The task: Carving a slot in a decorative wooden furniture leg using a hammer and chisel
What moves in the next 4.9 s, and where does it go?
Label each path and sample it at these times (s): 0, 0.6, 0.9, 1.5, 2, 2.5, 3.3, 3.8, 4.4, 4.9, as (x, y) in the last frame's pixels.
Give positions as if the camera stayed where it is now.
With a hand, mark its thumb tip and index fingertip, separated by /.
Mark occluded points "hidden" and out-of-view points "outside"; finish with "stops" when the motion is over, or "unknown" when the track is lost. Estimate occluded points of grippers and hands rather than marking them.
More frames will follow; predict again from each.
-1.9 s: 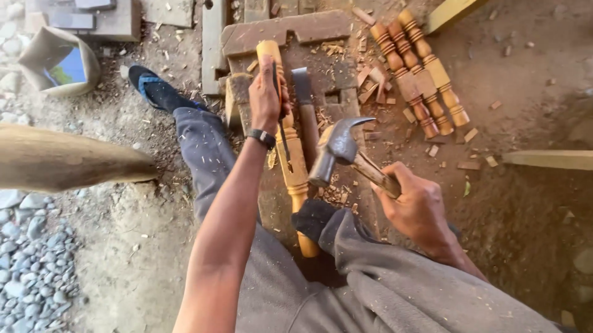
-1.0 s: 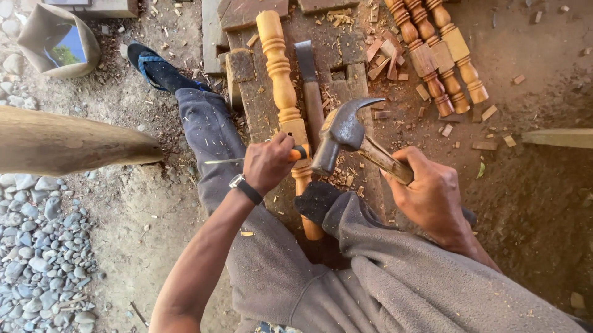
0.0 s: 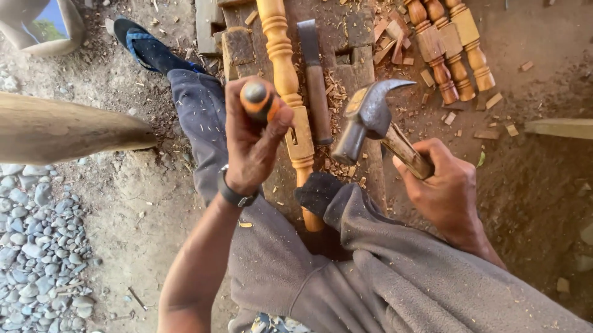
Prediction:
claw hammer: (394, 139) (392, 140) (388, 146) (379, 159) (384, 132) (383, 142) (427, 146) (438, 147) (424, 142) (426, 157)
chisel with orange and black handle: (264, 107) (248, 114) (297, 141) (295, 142) (290, 88) (314, 194) (246, 92) (259, 81) (300, 111) (303, 141)
left hand: (288, 104)/(273, 77) (264, 87)/(262, 96) (328, 139)/(316, 145) (319, 146)/(313, 147) (316, 83)/(310, 97) (340, 213)/(326, 211) (270, 91)/(265, 98) (288, 83)/(277, 90) (332, 113)/(315, 122) (331, 146)/(316, 150)
right hand: (405, 161)/(410, 157) (403, 162)/(408, 159) (401, 160)/(410, 156) (403, 152)/(412, 153) (398, 157)/(406, 154) (399, 169)/(404, 155) (428, 165)/(435, 154) (440, 160)/(449, 149) (421, 160)/(429, 147) (421, 155)/(421, 145)

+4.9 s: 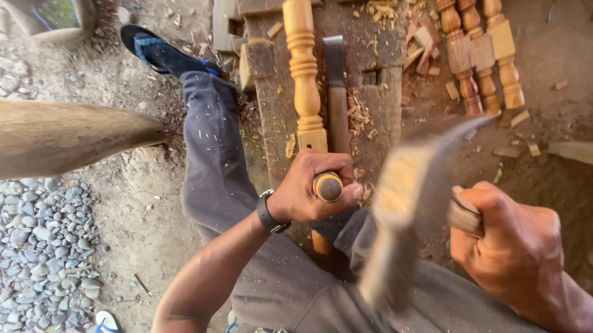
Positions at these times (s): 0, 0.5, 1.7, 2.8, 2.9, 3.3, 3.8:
claw hammer: (454, 211) (383, 200) (406, 180) (446, 188) (437, 188) (380, 209) (407, 236)
chisel with orange and black handle: (326, 183) (313, 189) (307, 111) (281, 168) (302, 176) (288, 186) (314, 196)
left hand: (355, 192)/(339, 193) (342, 211)/(334, 190) (334, 121)/(325, 125) (312, 159)/(304, 170) (330, 170)/(317, 179) (314, 184)/(313, 182) (336, 193)/(325, 193)
right hand: (449, 205)/(450, 198) (435, 195)/(434, 203) (432, 202)/(433, 187) (449, 200)/(457, 189) (442, 202)/(448, 188) (418, 200)/(407, 187) (424, 214)/(431, 207)

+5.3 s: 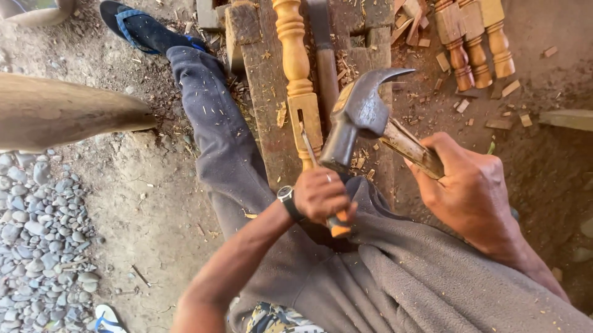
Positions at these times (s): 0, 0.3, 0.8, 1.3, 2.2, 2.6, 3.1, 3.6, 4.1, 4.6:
claw hammer: (397, 138) (393, 145) (418, 145) (411, 151) (424, 146) (416, 151) (416, 151) (419, 151) (425, 152) (445, 147)
chisel with orange and black handle: (323, 190) (322, 190) (258, 119) (274, 107) (318, 186) (315, 197) (314, 190) (322, 197) (327, 150) (294, 95)
left hand: (351, 198)/(341, 201) (341, 217)/(336, 210) (289, 101)/(249, 88) (304, 101)/(286, 97) (346, 177)/(334, 182) (343, 198)/(328, 200) (339, 209)/(328, 207) (356, 218)/(337, 218) (342, 140)/(333, 142) (323, 85)/(314, 97)
right hand: (418, 164)/(424, 151) (414, 169)/(420, 157) (423, 166)/(432, 162) (423, 172)/(427, 162) (427, 164)/(437, 160) (425, 169)/(433, 161) (424, 172)/(433, 161) (426, 170)/(437, 162) (430, 167)/(439, 162) (428, 162)/(448, 165)

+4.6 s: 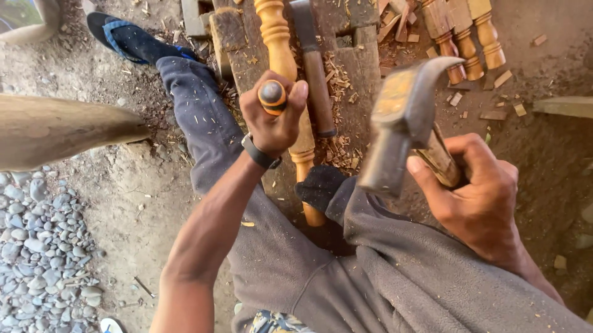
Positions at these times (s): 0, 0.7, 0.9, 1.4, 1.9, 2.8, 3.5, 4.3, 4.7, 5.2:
claw hammer: (431, 148) (391, 174) (418, 233) (393, 243) (392, 232) (377, 252) (380, 253) (364, 226) (365, 225) (379, 224)
chisel with orange and black handle: (275, 102) (296, 180) (305, 194) (301, 198) (312, 198) (307, 195) (305, 198) (304, 188) (304, 187) (307, 175)
left hand: (303, 90)/(296, 103) (322, 190)/(318, 172) (337, 203)/(327, 205) (334, 208)/(323, 210) (343, 213)/(331, 215) (336, 212)/(322, 209) (333, 218)/(322, 213) (331, 214)/(322, 209) (330, 210)/(321, 204) (323, 165)/(316, 171)
right hand: (415, 163)/(435, 165) (394, 194)/(402, 182) (407, 227)/(418, 211) (405, 215)/(417, 222) (395, 220)/(400, 212) (377, 229)/(387, 220) (379, 239)/(382, 227) (370, 222)/(382, 215) (366, 217)/(379, 211) (378, 216)/(385, 209)

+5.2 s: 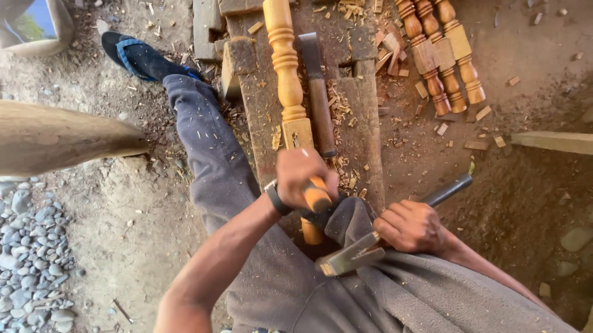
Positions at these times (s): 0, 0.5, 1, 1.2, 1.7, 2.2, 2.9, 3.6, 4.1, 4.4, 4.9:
claw hammer: (378, 236) (379, 253) (380, 257) (365, 235) (364, 244) (360, 233) (381, 249) (387, 251) (388, 255) (394, 265) (371, 231)
chisel with orange and black handle: (311, 183) (309, 207) (308, 196) (309, 196) (304, 193) (306, 195) (304, 202) (313, 213) (313, 212) (311, 202) (309, 198)
left hand: (327, 174)/(320, 179) (332, 230)/(322, 227) (332, 215)/(319, 212) (330, 215)/(320, 213) (320, 214)/(314, 211) (322, 213)/(317, 209) (332, 227)/(322, 215) (333, 238)/(327, 235) (334, 237)/(327, 233) (334, 220)/(324, 216) (325, 217)/(321, 215)
right hand: (377, 226)/(383, 221) (384, 239)/(384, 233) (386, 236)/(381, 231) (373, 226)/(377, 223) (367, 228)/(377, 225) (364, 222)/(375, 218) (384, 235)/(387, 229) (392, 235)/(392, 230) (395, 237)/(394, 231) (394, 240)/(393, 229) (369, 222)/(382, 219)

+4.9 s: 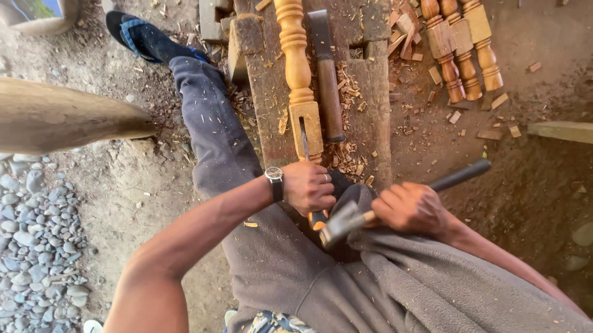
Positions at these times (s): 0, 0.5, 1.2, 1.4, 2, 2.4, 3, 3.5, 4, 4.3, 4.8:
claw hammer: (372, 216) (435, 127) (406, 75) (397, 28) (463, 38) outside outside outside outside outside outside
chisel with orange and black handle: (310, 180) (286, 19) (298, 46) (289, 49) (289, 43) (291, 53) (281, 30) (287, 33) (291, 40) (291, 40) (299, 48)
left hand: (327, 200)/(322, 198) outside (322, 33)/(318, 35) (309, 29)/(301, 31) (310, 19)/(303, 26) (311, 34)/(303, 39) outside/(273, 6) (319, 6)/(314, 4) (320, 19)/(308, 29) (320, 22)/(308, 27) (322, 38)/(316, 47)
right hand: (371, 206)/(385, 204) (423, 141)/(430, 141) (393, 97)/(415, 101) (385, 57)/(418, 62) (368, 18)/(372, 23) outside (402, 11)/outside (391, 27)/(389, 4) (374, 1)/outside (375, 8)/(370, 6) outside

